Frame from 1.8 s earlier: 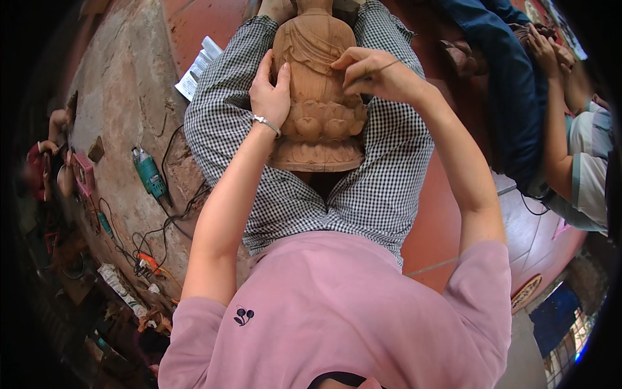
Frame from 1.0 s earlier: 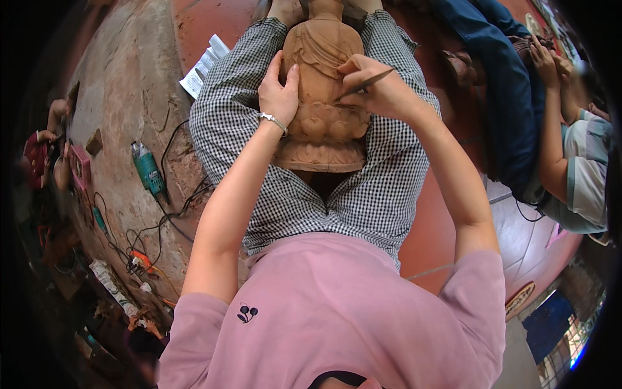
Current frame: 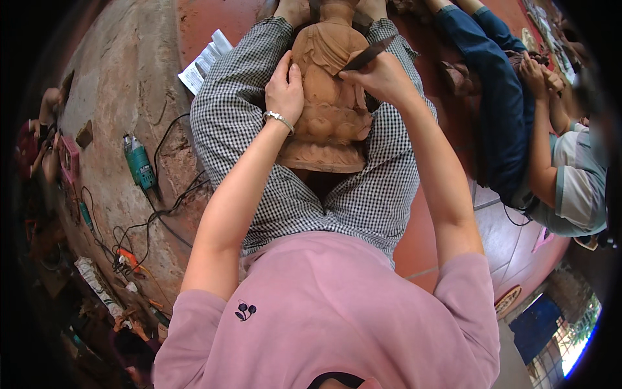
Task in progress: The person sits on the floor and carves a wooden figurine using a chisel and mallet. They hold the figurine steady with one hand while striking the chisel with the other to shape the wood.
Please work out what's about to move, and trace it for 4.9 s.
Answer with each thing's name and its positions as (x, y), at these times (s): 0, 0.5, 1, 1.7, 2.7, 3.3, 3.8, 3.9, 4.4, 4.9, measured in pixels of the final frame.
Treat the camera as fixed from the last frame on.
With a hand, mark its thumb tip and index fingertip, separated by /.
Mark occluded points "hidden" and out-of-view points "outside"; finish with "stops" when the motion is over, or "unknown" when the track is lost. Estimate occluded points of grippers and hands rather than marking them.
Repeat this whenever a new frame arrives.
carved wooden Buddha figurine: (327, 91) (328, 89) (328, 90) (327, 90) (331, 88) (330, 78) (327, 81) (328, 82) (325, 79) (323, 77)
flat steel carving blade with pointed end: (365, 56) (347, 65) (343, 43) (335, 43) (350, 56) (402, 111) (401, 119) (399, 118) (398, 102) (375, 80)
left hand: (296, 65)/(289, 52) (292, 68)/(292, 56) (292, 65)/(293, 54) (291, 67)/(292, 55) (289, 66)/(289, 53) (266, 89)/(270, 81) (273, 109)/(270, 96) (280, 118)/(270, 102) (283, 134)/(270, 105) (276, 134)/(269, 107)
right hand: (345, 75)/(351, 65) (332, 83)/(338, 65) (327, 70)/(334, 56) (321, 69)/(341, 59) (329, 65)/(340, 51) (393, 98)/(388, 98) (388, 103)/(382, 102) (388, 104)/(381, 104) (392, 89)/(384, 80) (369, 75)/(361, 71)

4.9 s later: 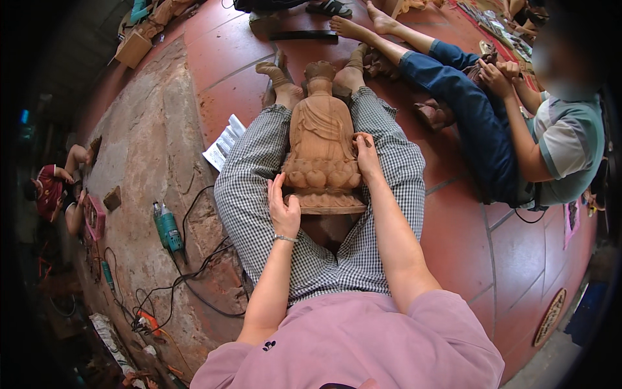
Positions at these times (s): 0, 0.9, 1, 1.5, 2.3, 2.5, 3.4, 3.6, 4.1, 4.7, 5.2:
carved wooden Buddha figurine: (322, 145) (324, 151) (322, 154) (311, 139) (317, 152) (320, 159) (322, 155) (314, 153) (316, 146) (322, 151) (317, 152)
flat steel carving blade with pointed end: (364, 139) (366, 146) (364, 146) (351, 147) (244, 146) (233, 147) hidden hidden hidden hidden hidden
long steel carving blade with rounded end: hidden hidden hidden hidden hidden hidden hidden (218, 116) (358, 145) (379, 147) (357, 145)
left hand: (290, 198)/(281, 175) (283, 198)/(284, 183) (286, 199)/(286, 183) (341, 157)/(334, 140) (228, 142)/(231, 146) (235, 146)/(234, 149) (218, 135)/(219, 137) (221, 113)/(220, 116) (348, 143)/(351, 146) (345, 182)/(340, 170) (345, 181)/(342, 169)
right hand: (359, 136)/(352, 135) (368, 145)/(364, 140) (375, 144)/(373, 131) (332, 152)/(327, 149) (339, 141)/(336, 138) (342, 139)/(340, 136) (345, 138)/(341, 136) (333, 144)/(329, 142) (378, 137)/(358, 124) (356, 138)/(363, 136) (335, 135)/(339, 133)

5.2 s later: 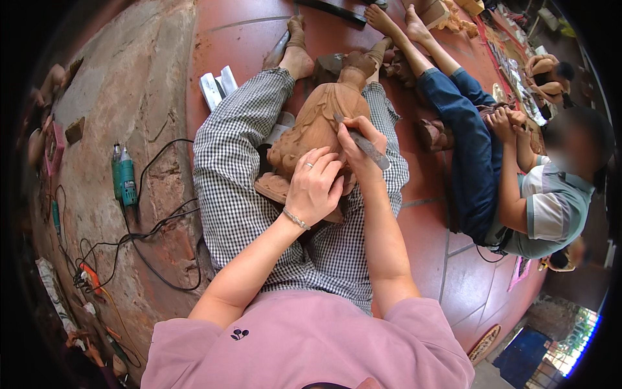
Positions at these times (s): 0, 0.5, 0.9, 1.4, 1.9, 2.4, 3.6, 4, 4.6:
long steel carving blade with rounded end: (363, 144) (363, 136) (357, 129) (362, 137) (360, 115) (370, 136) (381, 152) (372, 149) (376, 153)
right hand: (343, 125)/(347, 125) (342, 121)/(349, 121) (341, 117)/(346, 118) (341, 120)/(348, 120) (340, 105)/(345, 104) (346, 120)/(352, 120) (354, 134)/(358, 134) stops

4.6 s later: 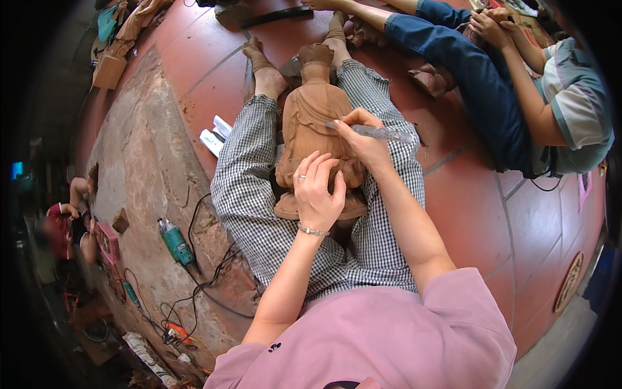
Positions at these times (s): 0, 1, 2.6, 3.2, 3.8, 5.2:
long steel carving blade with rounded end: (370, 131) (372, 129) (376, 127) (369, 124) (387, 113) (319, 111)
right hand: (337, 122)/(342, 124) (340, 119)/(342, 122) (347, 118)/(348, 120) (338, 120)/(342, 120) (348, 116)/(348, 116) (330, 123)/(322, 116)

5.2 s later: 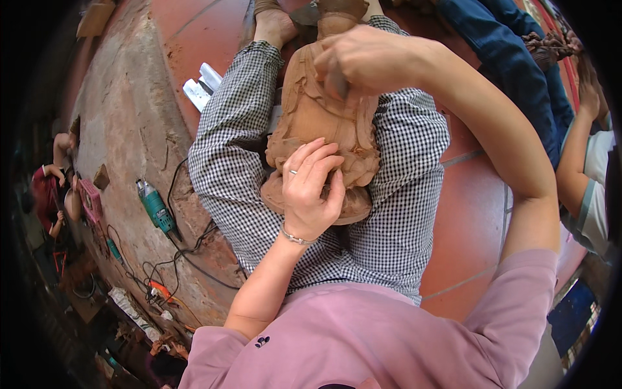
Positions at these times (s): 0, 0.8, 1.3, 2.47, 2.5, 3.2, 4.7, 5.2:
long steel carving blade with rounded end: (336, 78) (332, 41) (334, 40) (319, 35) (318, 35) (294, 41) (316, 93) (309, 85)
right hand: (349, 96)/(339, 86) (343, 92)/(338, 81) (332, 90)/(330, 80) (325, 80)/(319, 64) (327, 79)/(320, 65) (315, 76)/(314, 62) (306, 83)/(314, 78) (311, 91)/(316, 88)

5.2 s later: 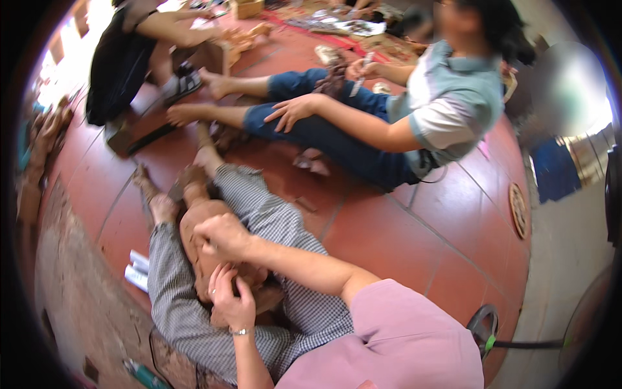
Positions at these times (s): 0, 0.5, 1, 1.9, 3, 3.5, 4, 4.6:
long steel carving blade with rounded end: (200, 239) (245, 231) (231, 234) (233, 232) (220, 198) (192, 172) stops
right hand: (203, 242)/(205, 239) (218, 235)/(218, 230) (208, 234)/(209, 229) (207, 234)/(211, 230) (204, 219)/(205, 210) (196, 200)/(199, 190) (193, 207)/(197, 195) (196, 203)/(200, 193)

